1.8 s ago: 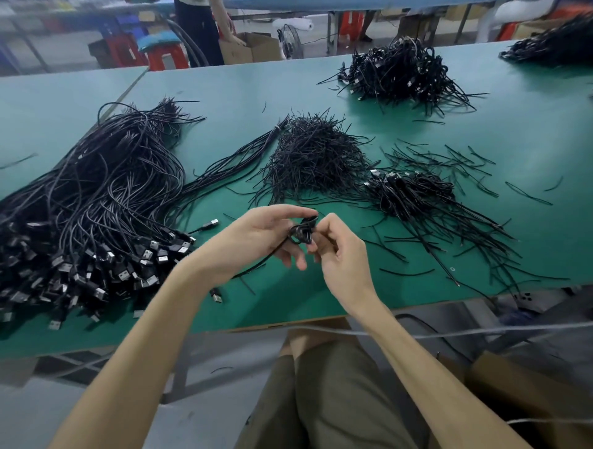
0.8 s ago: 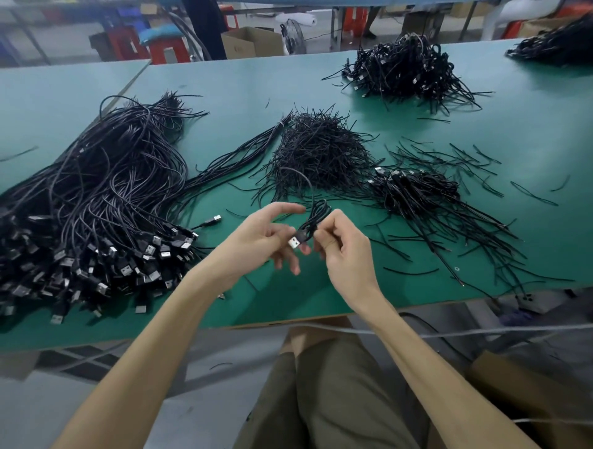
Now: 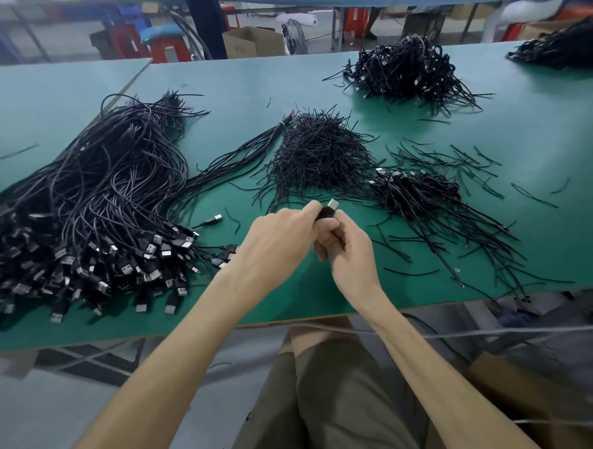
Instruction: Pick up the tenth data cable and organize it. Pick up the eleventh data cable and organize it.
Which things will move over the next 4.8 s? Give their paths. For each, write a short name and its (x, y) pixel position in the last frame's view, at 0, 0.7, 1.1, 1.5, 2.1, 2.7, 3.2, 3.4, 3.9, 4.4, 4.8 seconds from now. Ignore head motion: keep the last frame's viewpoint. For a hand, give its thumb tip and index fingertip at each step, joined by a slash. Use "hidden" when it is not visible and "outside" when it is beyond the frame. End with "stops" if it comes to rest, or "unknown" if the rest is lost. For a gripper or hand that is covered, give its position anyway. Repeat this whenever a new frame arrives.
black USB data cable: (324, 214) (309, 226) (313, 223) (328, 229) (395, 174) hidden hidden hidden hidden hidden hidden
black USB data cable: (200, 225) (200, 225) (200, 225) (200, 225) (212, 222) (305, 220) (316, 207) (307, 229) (295, 237) (292, 236) (309, 244)
left hand: (331, 216)/(311, 224) (310, 219)/(310, 236) (316, 229)/(317, 225) (318, 235)/(326, 222) (213, 220)/(203, 217) (361, 255)/(376, 252) (296, 182)/(305, 193) (288, 173)/(294, 188) (253, 162)/(256, 201) (247, 161)/(254, 183) (309, 257)/(315, 271)
right hand: (326, 231)/(321, 238) (321, 229)/(324, 241) (322, 220)/(317, 230) (331, 215)/(324, 226) (395, 172)/(401, 165) (336, 216)/(332, 227) (327, 209)/(313, 228) (313, 234)/(314, 255) (291, 245)/(306, 256) (317, 247)/(311, 259) (314, 232)/(346, 241)

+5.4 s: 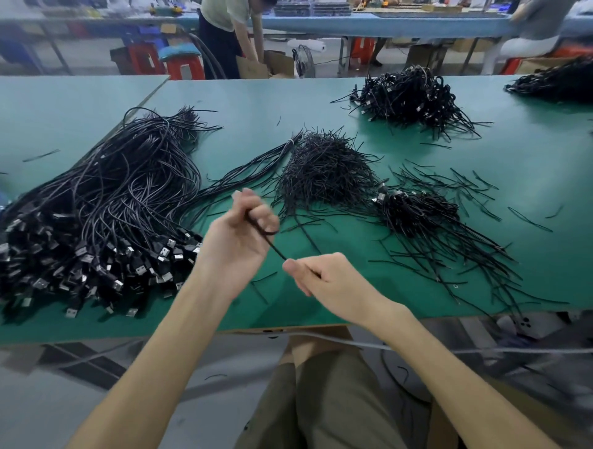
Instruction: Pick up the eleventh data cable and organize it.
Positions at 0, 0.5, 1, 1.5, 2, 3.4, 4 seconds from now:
black USB data cable: (271, 243) (303, 240) (290, 240) (297, 248) (289, 238) (314, 245) (306, 257)
left hand: (248, 192)/(257, 190) (303, 247)/(321, 244) (279, 210)/(282, 234) (302, 237)/(324, 254) (273, 220)/(277, 221) (304, 247)/(314, 253) (299, 259)/(298, 252)
right hand: (289, 259)/(320, 288) (311, 221)/(330, 259) (317, 238)/(341, 253) (315, 222)/(321, 264) (294, 255)/(301, 274) (310, 261)/(305, 228) (306, 270)/(317, 271)

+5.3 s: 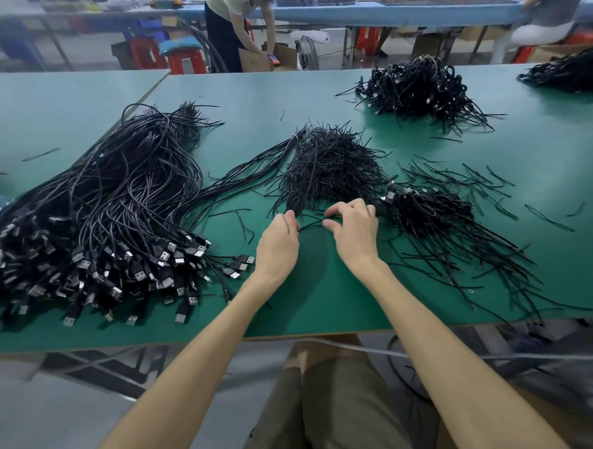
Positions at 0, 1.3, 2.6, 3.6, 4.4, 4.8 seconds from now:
black USB data cable: (293, 207) (293, 207) (315, 224) (314, 222) (318, 230) (323, 228)
black twist tie: (313, 223) (332, 201) (309, 236) (310, 234) (322, 227) (326, 226)
left hand: (287, 211)/(295, 234) (286, 211)/(294, 235) (301, 216)/(313, 244) (301, 213)/(301, 246) (319, 225)/(320, 225) (307, 230)/(318, 210)
right hand: (326, 218)/(328, 213) (335, 200)/(332, 205) (304, 242)/(303, 226) (314, 231)/(315, 244) (326, 229)/(326, 231) (329, 229)/(329, 231)

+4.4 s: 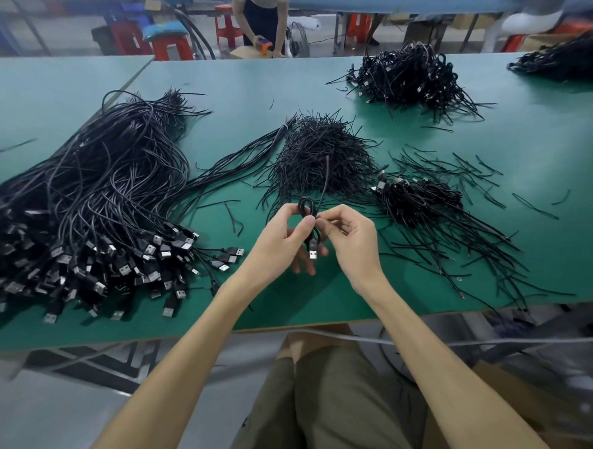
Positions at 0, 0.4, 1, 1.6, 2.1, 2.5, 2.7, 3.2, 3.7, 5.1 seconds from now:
black USB data cable: (309, 222) (315, 220) (319, 233) (318, 211) (322, 214) (313, 223) (315, 224) (327, 220) (330, 214) (308, 218)
left hand: (310, 217)/(312, 217) (298, 222)/(309, 202) (313, 235)/(321, 210) (322, 208)/(322, 194) (317, 210)/(297, 232) (307, 212)/(302, 209) (303, 216)/(312, 203) (321, 222)/(312, 222) (338, 214)/(336, 246) (307, 225)/(304, 192)
right hand: (318, 221)/(318, 224) (321, 221)/(321, 223) (321, 226)/(322, 229) (321, 224)/(325, 226) (316, 228)/(320, 230) (319, 226)/(320, 229) (321, 226)/(322, 229) (331, 235)/(331, 222) (328, 221)/(333, 226) (316, 222)/(321, 214)

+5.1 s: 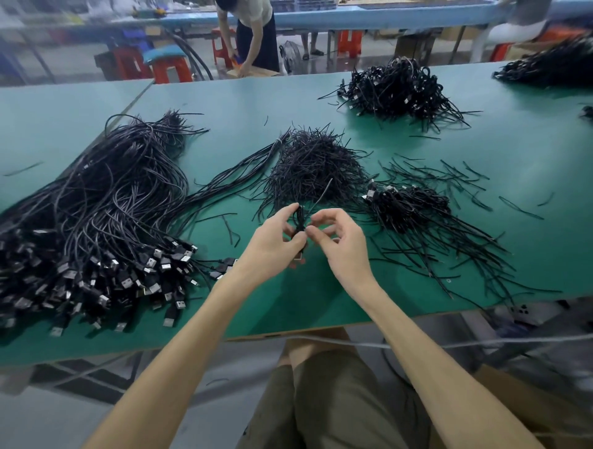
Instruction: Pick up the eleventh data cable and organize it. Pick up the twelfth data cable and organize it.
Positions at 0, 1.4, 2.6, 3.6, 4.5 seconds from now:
black USB data cable: (300, 225) (392, 192) hidden hidden hidden
black USB data cable: hidden hidden (214, 229) (311, 219) (293, 231)
left hand: (299, 232)/(296, 200) (206, 248)/(195, 244) (241, 227)/(237, 230) (285, 214)/(287, 220) (269, 203)/(289, 201)
right hand: (308, 229)/(313, 221) (396, 208)/(410, 187) (316, 252)/(312, 230) (331, 231)/(334, 240) (310, 252)/(313, 264)

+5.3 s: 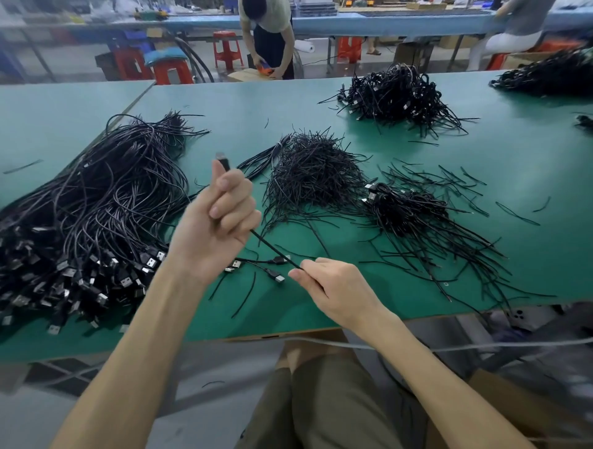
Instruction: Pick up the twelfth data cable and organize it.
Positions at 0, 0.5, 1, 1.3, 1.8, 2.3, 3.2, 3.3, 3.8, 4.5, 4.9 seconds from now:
black USB data cable: (271, 246) (302, 246) (294, 232) (285, 235) (295, 235) (285, 236) (292, 230) (298, 234) (302, 243) (295, 249) (297, 261)
left hand: (228, 162)/(232, 187) (294, 257)/(288, 287) (282, 210)/(308, 209) (285, 230)/(277, 259) (299, 241)/(308, 225) (285, 230)/(279, 261) (272, 207)/(283, 221) (281, 214)/(292, 227) (304, 241)/(313, 261) (297, 257)/(291, 252) (311, 262)/(285, 277)
right hand: (296, 264)/(315, 282) (314, 244)/(322, 270) (309, 255)/(316, 275) (301, 256)/(326, 271) (316, 251)/(318, 262) (309, 248)/(322, 261) (300, 255)/(309, 241) (297, 259)/(307, 226) (302, 268)/(304, 230) (321, 263)/(304, 246) (328, 274)/(305, 261)

